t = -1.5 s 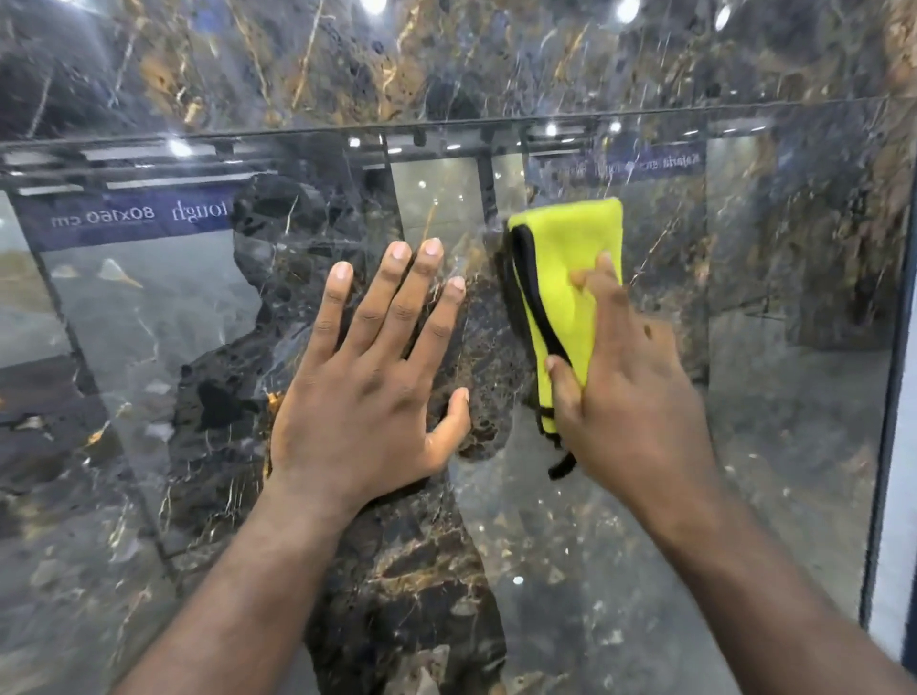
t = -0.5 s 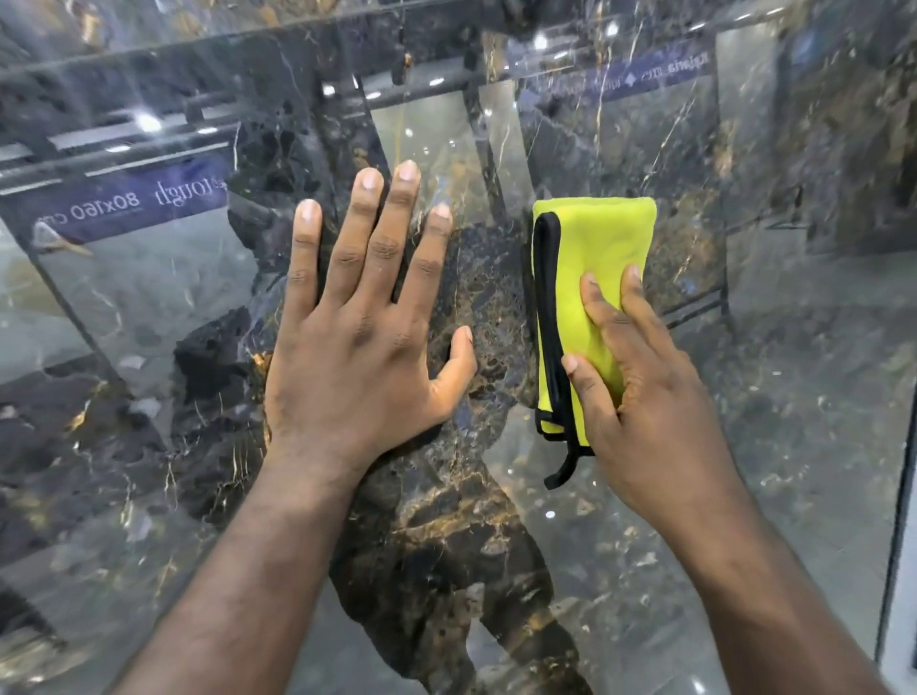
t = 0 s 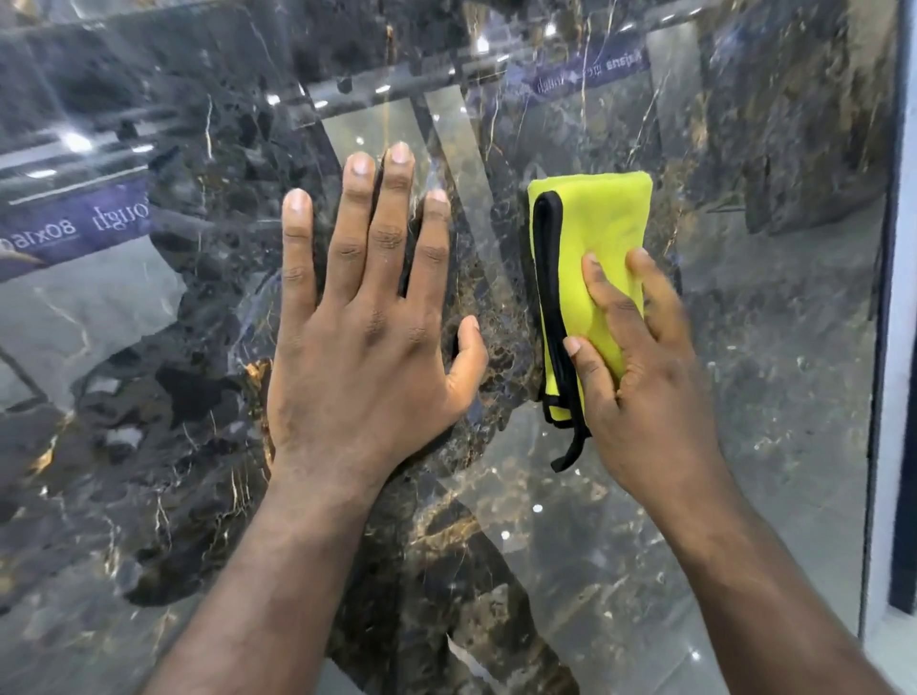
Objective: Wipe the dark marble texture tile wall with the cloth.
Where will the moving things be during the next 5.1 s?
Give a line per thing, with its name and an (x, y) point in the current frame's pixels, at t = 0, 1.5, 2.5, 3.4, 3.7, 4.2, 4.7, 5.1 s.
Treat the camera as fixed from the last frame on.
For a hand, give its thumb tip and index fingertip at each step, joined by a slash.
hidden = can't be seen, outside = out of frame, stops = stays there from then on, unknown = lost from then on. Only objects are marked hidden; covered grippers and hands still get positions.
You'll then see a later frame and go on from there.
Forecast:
yellow cloth with black trim: (587, 279) (585, 278) (581, 265) (592, 282) (488, 288) (356, 394) (360, 431) (313, 458)
left hand: (464, 313)/(419, 185) (448, 308)/(406, 207) (446, 308)/(403, 210) (438, 316)/(403, 220) (315, 347)/(263, 247) (94, 458)/outside (107, 484)/outside (108, 487)/outside
right hand: (577, 342)/(594, 261) (568, 376)/(582, 260) (536, 346)/(569, 207) (561, 342)/(589, 212) (466, 382)/(475, 238) (360, 476)/(327, 332) (359, 498)/(328, 365) (321, 524)/(263, 398)

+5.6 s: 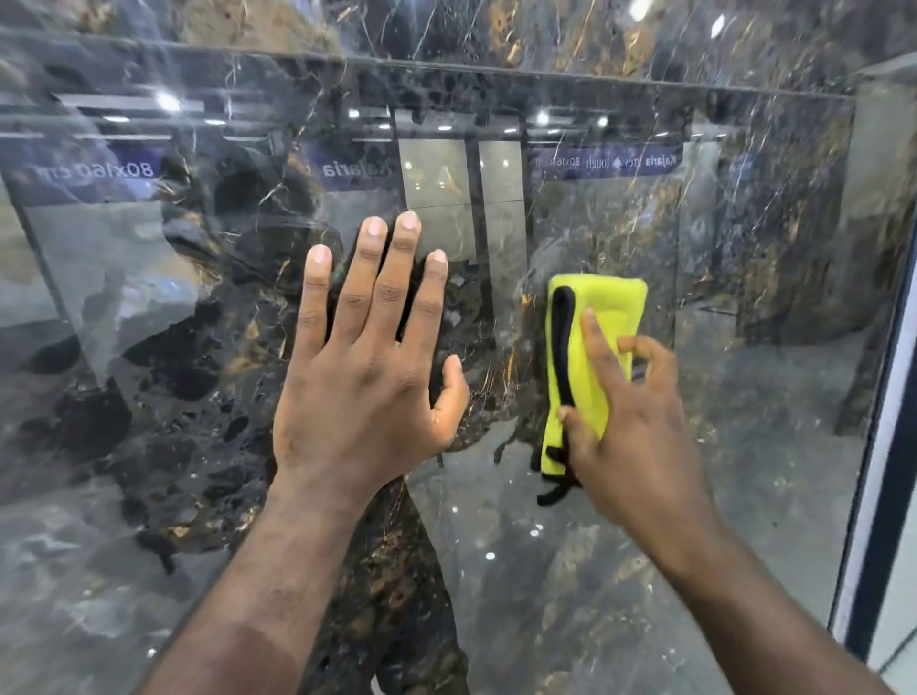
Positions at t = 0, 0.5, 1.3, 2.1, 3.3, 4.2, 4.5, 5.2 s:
yellow cloth with black trim: (590, 361) (609, 309) (581, 322) (572, 321) (268, 378) (267, 377) (134, 416) outside
left hand: (440, 350)/(418, 247) (440, 351)/(418, 248) (438, 351)/(417, 254) (433, 346)/(406, 259) (2, 478)/outside (9, 481)/outside outside outside
right hand: (562, 391)/(604, 288) (576, 347)/(628, 239) (543, 365)/(591, 266) (533, 379)/(571, 278) (260, 456)/(237, 322) (268, 449)/(241, 313) (152, 509)/(83, 369) outside

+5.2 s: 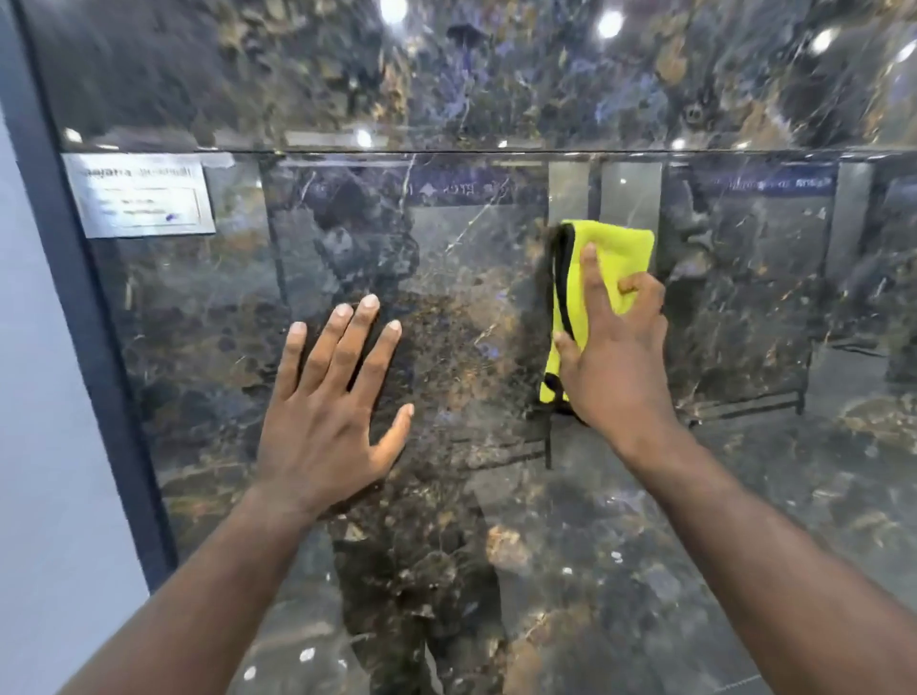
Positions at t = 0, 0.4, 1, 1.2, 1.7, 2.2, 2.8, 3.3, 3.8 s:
yellow cloth with black trim: (599, 301) (581, 328) (516, 351) (527, 351) (494, 360) (406, 364) (250, 321) (185, 354) (179, 382)
left hand: (400, 400)/(377, 321) (398, 403)/(372, 331) (396, 405)/(366, 336) (393, 407)/(366, 340) (394, 409)/(367, 339) (232, 436)/(211, 349) (171, 490)/(133, 405) (129, 541)/(89, 408) (122, 570)/(92, 411)
right hand: (554, 345)/(585, 256) (545, 367)/(572, 276) (497, 415)/(510, 325) (494, 409)/(513, 317) (479, 423)/(483, 330) (398, 408)/(392, 307) (221, 381)/(208, 268) (166, 415)/(152, 296) (150, 450)/(155, 337)

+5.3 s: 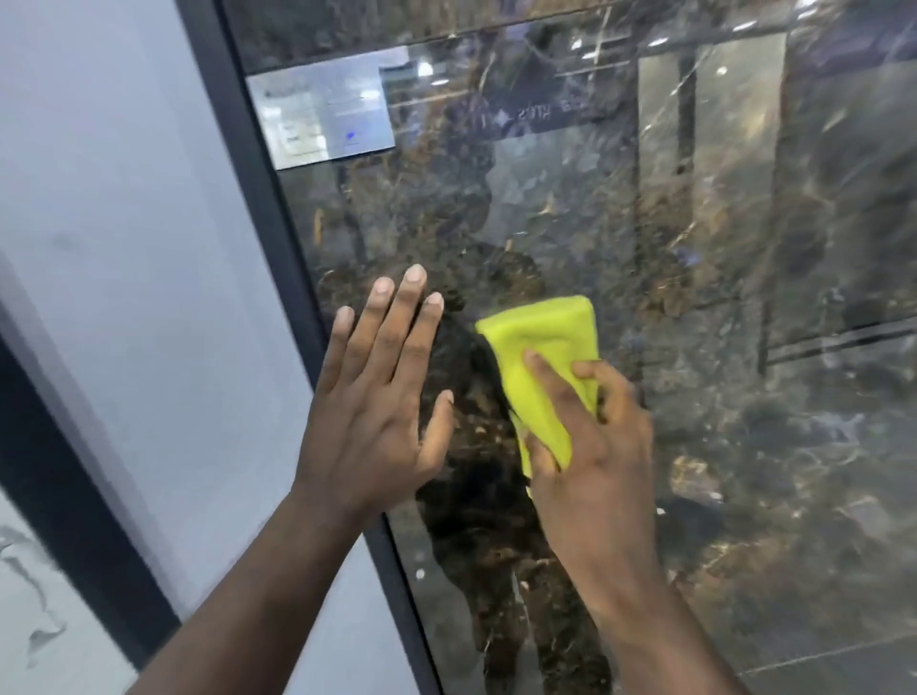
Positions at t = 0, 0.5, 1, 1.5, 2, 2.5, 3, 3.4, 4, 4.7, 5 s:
yellow cloth with black trim: (547, 375) (709, 334) (720, 317) (708, 328) (709, 396) (781, 347) (764, 310) (900, 282) (873, 301) outside outside
left hand: (440, 391)/(418, 296) (581, 317)/(574, 235) (585, 351)/(577, 285) (583, 354)/(575, 288) (585, 355)/(574, 290) (586, 356)/(578, 287) (594, 351)/(573, 287) (734, 289)/(732, 220) (739, 307)/(737, 238) (765, 300)/(742, 239) (898, 210)/(894, 148)
right hand: (531, 444)/(541, 356) (676, 382)/(722, 304) (718, 404)/(732, 325) (707, 415)/(720, 340) (695, 468)/(717, 388) (736, 393)/(766, 307) (725, 358)/(769, 254) (847, 334)/(915, 230) (819, 348)/(886, 258) outside outside

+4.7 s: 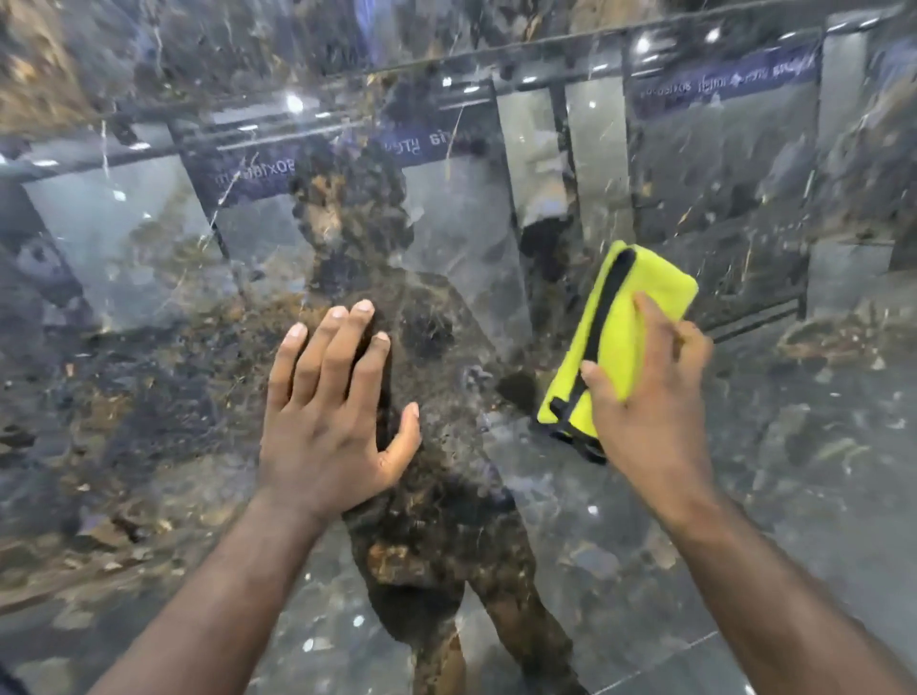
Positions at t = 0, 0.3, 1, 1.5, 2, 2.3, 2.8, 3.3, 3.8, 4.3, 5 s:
yellow cloth with black trim: (616, 341) (617, 278) (716, 311) (686, 366) (680, 370) (767, 295) (832, 266) (845, 257) (828, 265) (895, 196) outside
left hand: (407, 387)/(373, 329) (497, 296)/(477, 240) (532, 339)/(513, 269) (532, 340)/(512, 270) (535, 342)/(515, 273) (560, 320)/(524, 277) (720, 230)/(694, 184) (735, 278)/(738, 209) (731, 279)/(735, 211) (730, 286)/(728, 221) (890, 236)/(893, 171)
right hand: (589, 384)/(640, 310) (591, 318)/(629, 234) (669, 349)/(713, 274) (660, 389)/(708, 320) (659, 389)/(689, 289) (742, 330)/(790, 229) (793, 295)/(841, 193) (812, 283)/(868, 189) (822, 272)/(875, 184) (883, 213)/outside outside

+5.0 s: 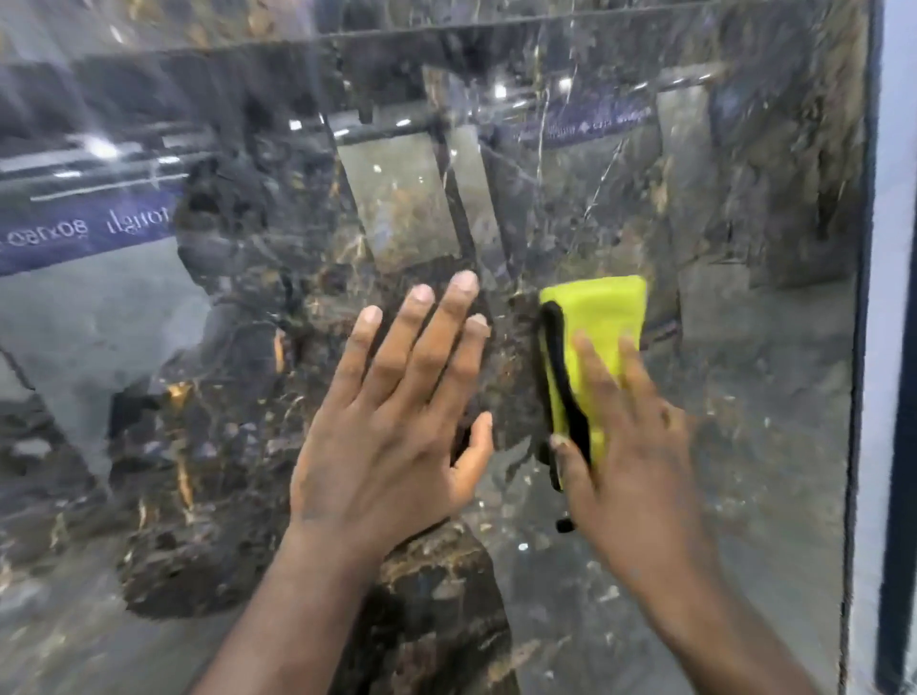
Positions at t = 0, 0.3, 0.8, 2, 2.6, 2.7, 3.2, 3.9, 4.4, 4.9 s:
yellow cloth with black trim: (592, 358) (619, 242) (611, 421) (593, 472) (687, 302) (695, 335) (726, 304) (758, 207) (826, 203) (847, 215)
left hand: (468, 397)/(442, 306) (466, 400)/(443, 309) (467, 402)/(446, 311) (463, 404)/(449, 316) (579, 313)/(563, 236) (585, 324)/(575, 238) (581, 326)/(575, 240) (637, 259)/(610, 207) (707, 255)/(709, 173) (705, 257)/(703, 177)
right hand: (554, 429)/(578, 334) (605, 311)/(623, 214) (590, 472)/(609, 390) (585, 488)/(595, 415) (673, 324)/(697, 261) (666, 341)/(691, 282) (682, 295)/(708, 242) (735, 211)/(765, 151) (801, 204)/(838, 152) (838, 200)/(878, 157)

